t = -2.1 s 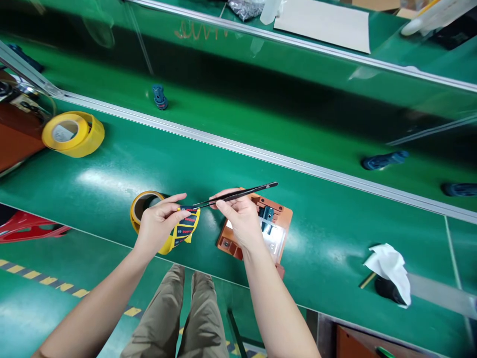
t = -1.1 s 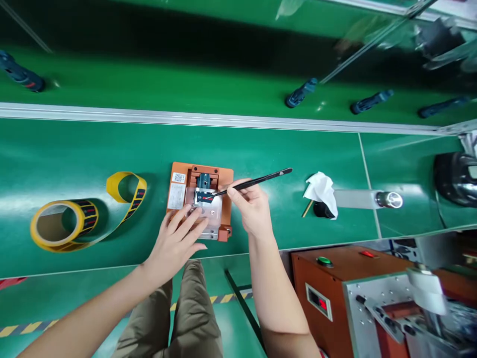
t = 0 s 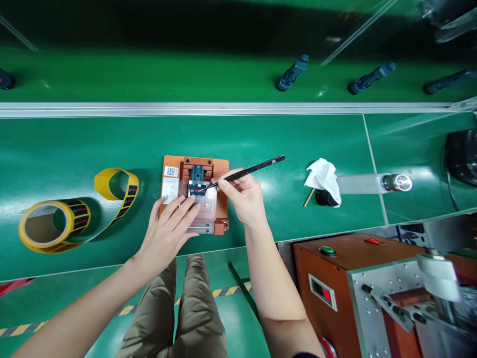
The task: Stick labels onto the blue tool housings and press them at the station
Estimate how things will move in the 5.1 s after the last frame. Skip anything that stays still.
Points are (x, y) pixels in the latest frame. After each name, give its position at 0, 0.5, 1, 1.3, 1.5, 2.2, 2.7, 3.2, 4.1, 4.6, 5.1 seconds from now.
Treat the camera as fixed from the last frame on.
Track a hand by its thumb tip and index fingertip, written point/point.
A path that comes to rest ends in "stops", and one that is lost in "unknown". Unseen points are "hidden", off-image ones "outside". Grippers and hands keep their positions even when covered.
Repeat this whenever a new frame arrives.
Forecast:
black tweezers: (246, 172) (270, 167) (247, 176) (255, 182) stops
clear hinged jig lid: (200, 204) (200, 204) (198, 260) (195, 255) (194, 247) stops
blue tool housing: (197, 180) (197, 180) (197, 180) (197, 180) (197, 180) (195, 180) (202, 182) outside hidden hidden hidden
small dark label with red lettering: (197, 190) (198, 189) (198, 189) (198, 189) (198, 189) (198, 189) (206, 190) (248, 257) hidden hidden hidden
left hand: (194, 228)/(202, 206) (200, 226)/(204, 195) (192, 263)/(197, 275) (185, 267)/(196, 269) (187, 260)/(192, 241) (185, 253)/(188, 235) unknown
right hand: (219, 181)/(221, 179) (247, 168)/(248, 166) (251, 187)/(252, 176) (218, 205)/(205, 194) (208, 205)/(196, 197) (205, 183)/(195, 175) (194, 205)/(215, 194) outside unknown

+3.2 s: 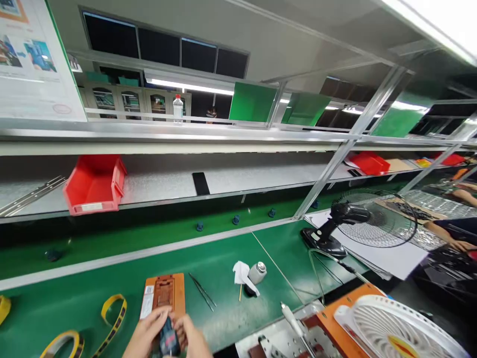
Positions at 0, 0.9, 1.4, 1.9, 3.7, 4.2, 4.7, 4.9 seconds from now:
blue tool housing: (168, 336) (195, 339) (174, 322) (159, 294) hidden outside outside outside
small dark label with red lettering: (173, 303) (196, 349) hidden hidden hidden hidden hidden outside
left hand: (169, 310)/(174, 307) (189, 321)/(190, 301) (185, 288)/(180, 301) (169, 273)/(172, 276) unknown
right hand: outside/(174, 332) (199, 326)/(202, 335) (187, 310)/(175, 329) (154, 317)/(171, 289) unknown

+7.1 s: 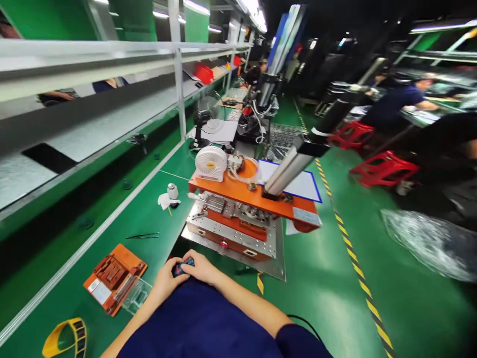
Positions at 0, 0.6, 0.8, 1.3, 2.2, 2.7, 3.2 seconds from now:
blue tool housing: (183, 266) (189, 265) (190, 264) (191, 266) (209, 248) (231, 227) hidden
blue tool housing: hidden hidden hidden hidden (257, 219) (271, 237) (285, 256)
left hand: (188, 274)/(185, 262) (193, 274)/(191, 263) (194, 274)/(191, 263) (196, 275)/(193, 263) (213, 254)/(208, 244) (234, 231)/(231, 221) (256, 219)/(255, 214)
right hand: (185, 268)/(184, 262) (190, 266)/(189, 262) (190, 265)/(189, 261) (192, 266)/(191, 262) (233, 235)/(231, 231) (258, 222)/(259, 215) (284, 261)/(287, 257)

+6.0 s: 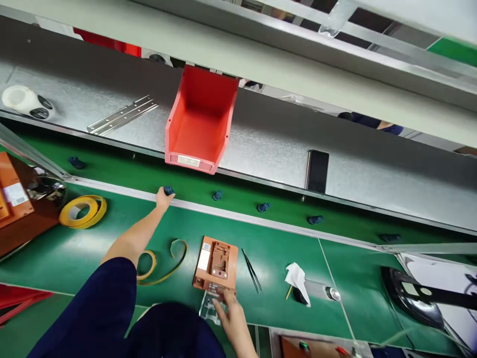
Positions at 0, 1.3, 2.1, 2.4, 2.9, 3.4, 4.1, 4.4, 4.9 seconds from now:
black tweezers: (251, 270) (251, 270) (251, 270) (251, 270) (249, 269) (251, 272) (252, 272) (252, 272) (264, 264)
yellow roll of dark labels: (145, 265) (145, 265) (145, 265) (145, 265) (145, 265) (147, 260) (165, 273) (168, 273) (165, 275)
clear hinged jig lid: (212, 305) (222, 301) (220, 310) (218, 312) (222, 274) stops
blue tool housing: (217, 196) (225, 255) (221, 260) stops
right hand: (216, 299)/(215, 292) (239, 295)/(236, 287) (221, 272)/(224, 247) (225, 273)/(226, 252) (249, 276)/(254, 273) (251, 278)/(254, 275) (252, 278)/(256, 275) (253, 279)/(255, 276) (253, 266)/(250, 262)

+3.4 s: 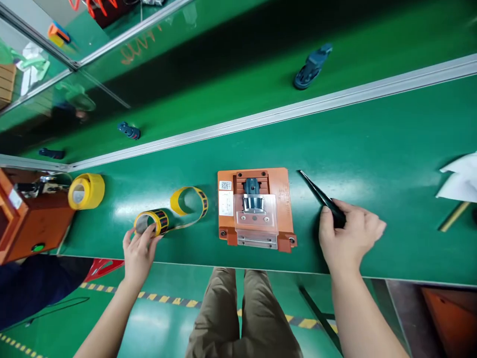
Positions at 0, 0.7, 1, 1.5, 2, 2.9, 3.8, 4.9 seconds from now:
black tweezers: (323, 199) (325, 199) (326, 199) (359, 181) (232, 166) (311, 182) (312, 185) (324, 193)
yellow roll of dark labels: (151, 223) (166, 235) (171, 234) (159, 241) (159, 242) (156, 237) stops
clear hinged jig lid: (256, 216) (256, 216) (256, 216) (256, 216) (256, 216) (256, 216) (256, 216) (266, 276)
small dark label with red lettering: hidden hidden hidden (190, 181) (201, 193) (254, 204) stops
left hand: (157, 236)/(155, 223) (191, 169)/(194, 159) (197, 165)/(202, 162) (185, 181)/(181, 175) (191, 196)/(189, 198) (253, 245)/(255, 229) (259, 250)/(263, 230) (256, 273)/(267, 282)
right hand: (325, 209)/(333, 202) (328, 209)/(337, 202) (331, 210)/(336, 204) (320, 194)/(312, 186) (214, 175)/(217, 172) (284, 191)/(284, 189) (284, 194)/(283, 192) (325, 203)/(326, 197)

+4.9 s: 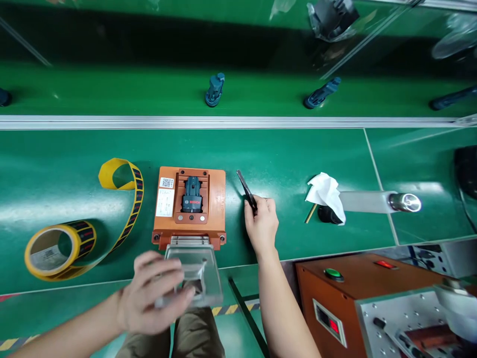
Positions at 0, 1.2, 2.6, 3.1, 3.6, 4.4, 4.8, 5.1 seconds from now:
clear hinged jig lid: (192, 276) (186, 260) stops
blue tool housing: (192, 195) (192, 194) hidden hidden hidden outside (340, 332) hidden
blue tool housing: (215, 89) (215, 89) (215, 89) (215, 89) (215, 89) (215, 89) (217, 85) (278, 142)
left hand: (183, 275)/(190, 283) (171, 256)/(180, 243) unknown
right hand: (248, 202)/(249, 197) (199, 217)/(187, 206) unknown

